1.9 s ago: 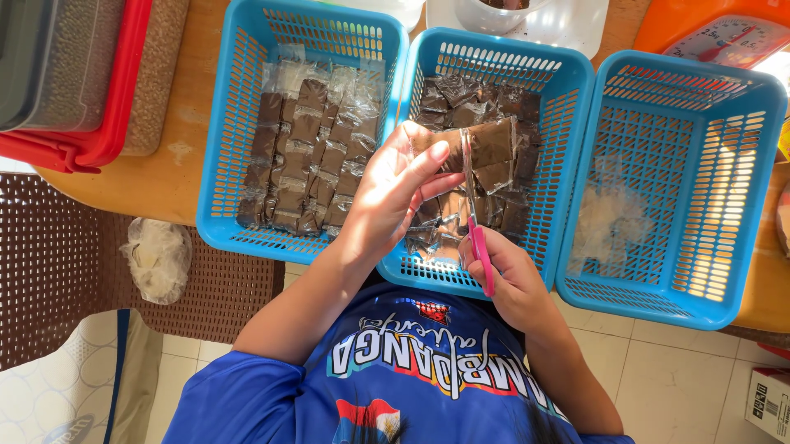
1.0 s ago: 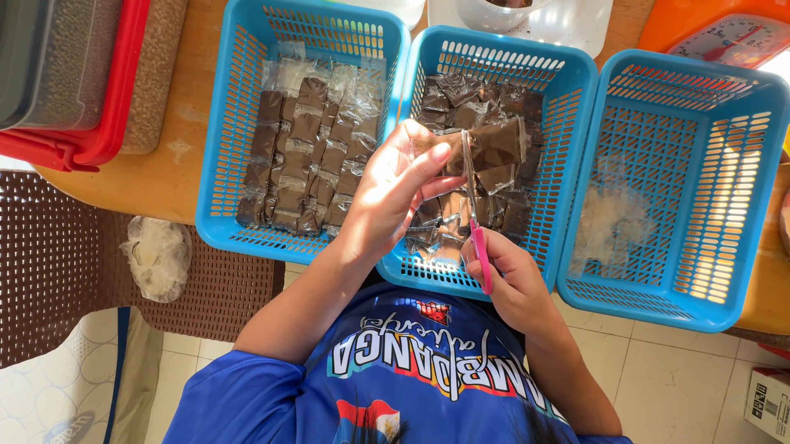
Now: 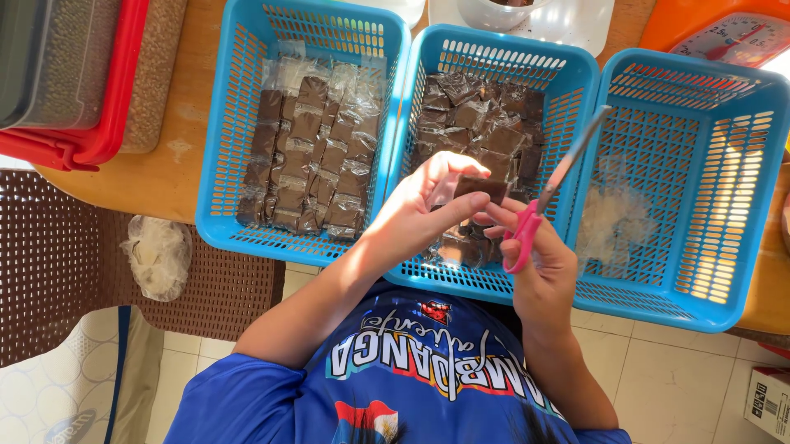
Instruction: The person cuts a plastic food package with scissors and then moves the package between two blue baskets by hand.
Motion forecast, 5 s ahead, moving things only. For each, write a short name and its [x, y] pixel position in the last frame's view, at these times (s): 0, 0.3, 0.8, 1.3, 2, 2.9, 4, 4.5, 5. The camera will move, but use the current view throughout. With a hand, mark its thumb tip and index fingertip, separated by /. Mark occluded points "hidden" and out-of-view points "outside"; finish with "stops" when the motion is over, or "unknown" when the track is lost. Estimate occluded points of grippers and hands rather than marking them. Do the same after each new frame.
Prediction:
pink-handled scissors: [543, 203] [575, 196] [507, 230] [467, 239] [473, 227] [473, 224] [542, 212] [670, 187] [644, 191]
strip of brown powder sachets: [479, 191] [498, 191] [474, 143] [473, 132] [482, 149] [486, 143] hidden hidden hidden
left hand: [492, 199]/[484, 183] [470, 182]/[468, 185] [431, 148]/[437, 154] [426, 141]/[434, 140] [448, 153]/[448, 149] [444, 149]/[446, 150] [493, 210]/[495, 204] [309, 152]/[307, 133] [277, 175]/[290, 162]
right hand: [509, 244]/[492, 210] [534, 243]/[515, 209] [490, 302]/[476, 259] [463, 300]/[454, 276] [466, 272]/[466, 273] [466, 264]/[472, 279] [502, 253]/[494, 220] [645, 222]/[638, 205] [626, 223]/[625, 221]

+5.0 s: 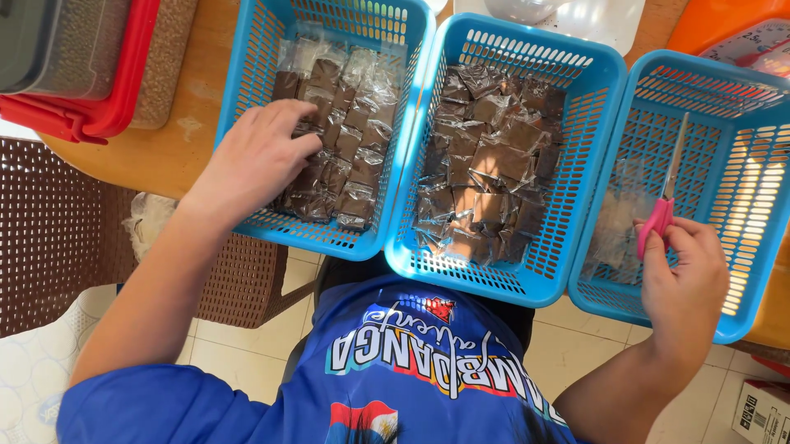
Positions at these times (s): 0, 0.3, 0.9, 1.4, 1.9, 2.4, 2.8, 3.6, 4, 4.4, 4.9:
pink-handled scissors: [668, 197] [684, 196] [696, 196] [576, 181] [582, 178] [521, 247] [511, 236] [507, 228] stops
strip of brown powder sachets: [321, 96] [322, 85] [360, 119] [529, 202] [538, 186] [512, 136] [530, 145] [523, 148] [545, 140] [549, 137] [536, 148]
left hand: [294, 160]/[308, 147] [300, 146]/[322, 141] [351, 125]/[339, 120] [514, 200]/[517, 183] [496, 180]/[494, 175] [471, 144]/[475, 135] [481, 149]/[471, 148] [481, 156]/[471, 153] [493, 153]/[478, 153] [492, 151]/[475, 154] [496, 159]/[478, 162]
right hand: [646, 228]/[644, 226] [666, 234]/[654, 237] [663, 226]/[650, 218] [541, 231]/[512, 204] [541, 233]/[523, 208] [524, 343]/[485, 282] [510, 298]/[487, 279] [502, 271]/[501, 285] stops

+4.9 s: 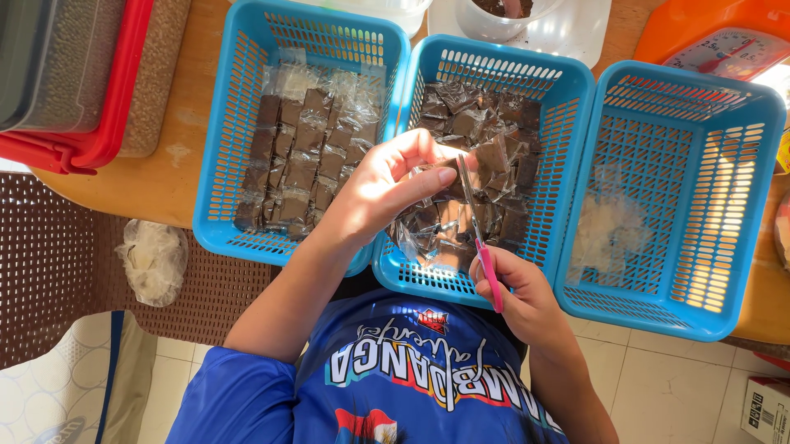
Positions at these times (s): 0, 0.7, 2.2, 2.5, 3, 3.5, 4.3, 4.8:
pink-handled scissors: [479, 237] [547, 215] [483, 239] [484, 239] [483, 235] [481, 234] [480, 237] [541, 219]
strip of brown powder sachets: [457, 170] [474, 205] [465, 171] [463, 173] [461, 172] [458, 169] [451, 173] [461, 204]
left hand: [457, 175]/[443, 177] [488, 205]/[487, 191] [460, 178]/[455, 177] [463, 179]/[466, 173] [461, 180]/[471, 171] [455, 179]/[465, 172] [450, 186]/[460, 181] [480, 198]/[485, 190]
right hand: [472, 278]/[482, 295] [504, 258]/[494, 227] [481, 294]/[474, 280] [483, 292]/[473, 282] [483, 289]/[474, 280] [477, 277]/[483, 288] [475, 277]/[489, 297] [495, 265]/[483, 241]

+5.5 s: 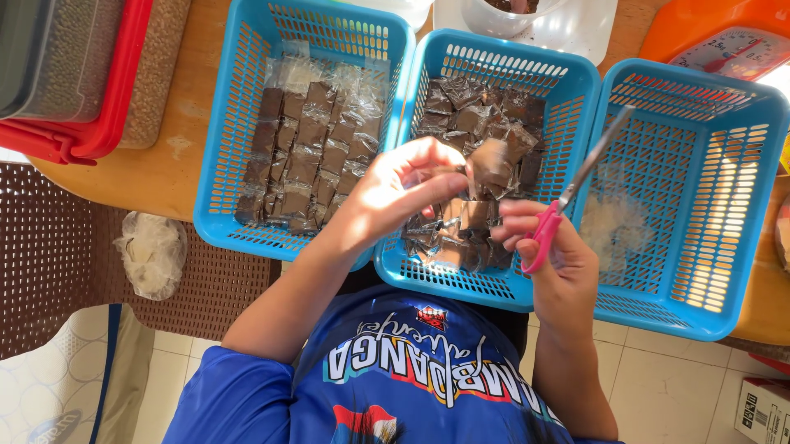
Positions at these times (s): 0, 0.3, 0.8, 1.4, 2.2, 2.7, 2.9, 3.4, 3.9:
pink-handled scissors: [563, 201] [484, 254] [480, 238] [481, 234] [479, 231] [479, 229] [494, 219] [547, 209] [545, 206]
strip of brown powder sachets: [472, 165] [447, 139] [462, 157] [463, 164] [466, 158] [466, 155] [444, 168] [479, 203] [478, 160]
left hand: [465, 184]/[463, 177] [437, 150]/[435, 151] [451, 164]/[446, 167] [459, 167]/[452, 172] [457, 167]/[453, 174] [459, 167]/[452, 175] [469, 179]/[464, 181] [484, 213]/[485, 197] [454, 169]/[453, 170]
right hand: [522, 243]/[511, 223] [483, 324]/[467, 274] [477, 295]/[472, 278] [475, 280]/[476, 277] [472, 272]/[480, 285] [472, 267]/[480, 285] [486, 260]/[483, 275] [512, 254]/[494, 224] [503, 267]/[499, 263]

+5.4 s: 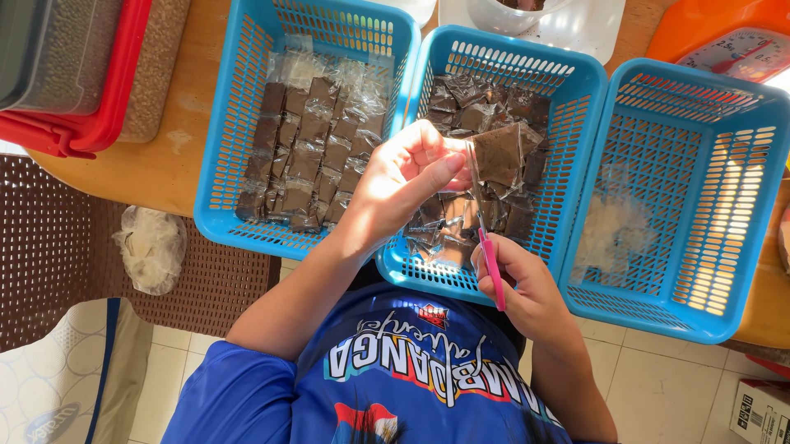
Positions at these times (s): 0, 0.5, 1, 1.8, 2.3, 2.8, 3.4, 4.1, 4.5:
pink-handled scissors: [483, 231] [482, 230] [484, 228] [608, 222] [640, 196] [673, 197] [543, 216] [557, 197] [537, 215]
strip of brown powder sachets: [314, 127] [314, 127] [314, 127] [314, 127] [314, 127] [288, 105] [418, 163] [493, 192] [467, 155]
left hand: [461, 158]/[449, 166] [458, 157]/[443, 166] [467, 166]/[459, 174] [453, 188]/[456, 157] [290, 173]/[314, 155] [289, 140]/[295, 128] [429, 161]/[427, 156] [468, 205]/[462, 201] [453, 172]/[452, 161]
right hand: [477, 277]/[479, 282] [473, 274]/[483, 286] [476, 268]/[485, 285] [582, 236]/[577, 213] [629, 230]/[630, 244] [652, 231]/[650, 241] [521, 272]/[506, 263] [525, 240]/[518, 202] [509, 302]/[491, 252]

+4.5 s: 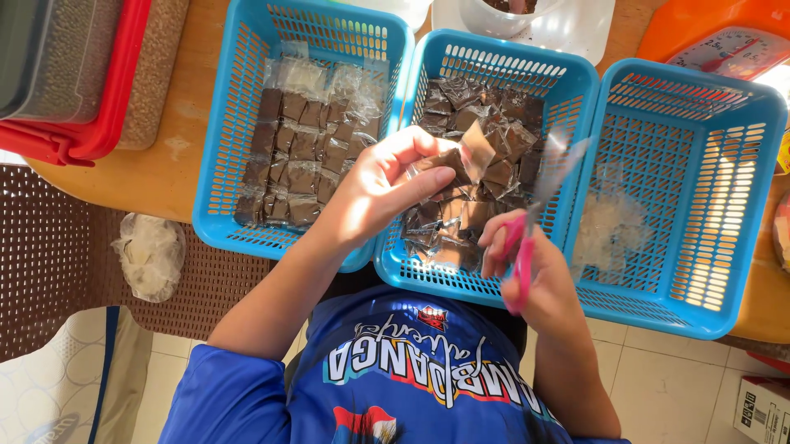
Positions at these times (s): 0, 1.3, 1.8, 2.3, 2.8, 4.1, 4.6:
pink-handled scissors: [532, 216] [483, 237] [483, 236] [483, 237] [483, 237] [494, 228] [569, 209]
strip of brown powder sachets: [459, 158] [458, 149] [454, 147] [440, 153] [443, 158] [444, 164] [483, 205]
left hand: [448, 175]/[447, 164] [452, 158]/[451, 149] [452, 159]/[450, 147] [458, 153]/[452, 149] [461, 158]/[454, 156] [460, 165]/[454, 165] [486, 209]/[482, 193]
right hand: [507, 303]/[488, 254] [477, 283]/[485, 293] [477, 277]/[486, 293] [474, 278]/[486, 294] [474, 275]/[489, 293] [483, 272]/[488, 288] [528, 251]/[514, 218]

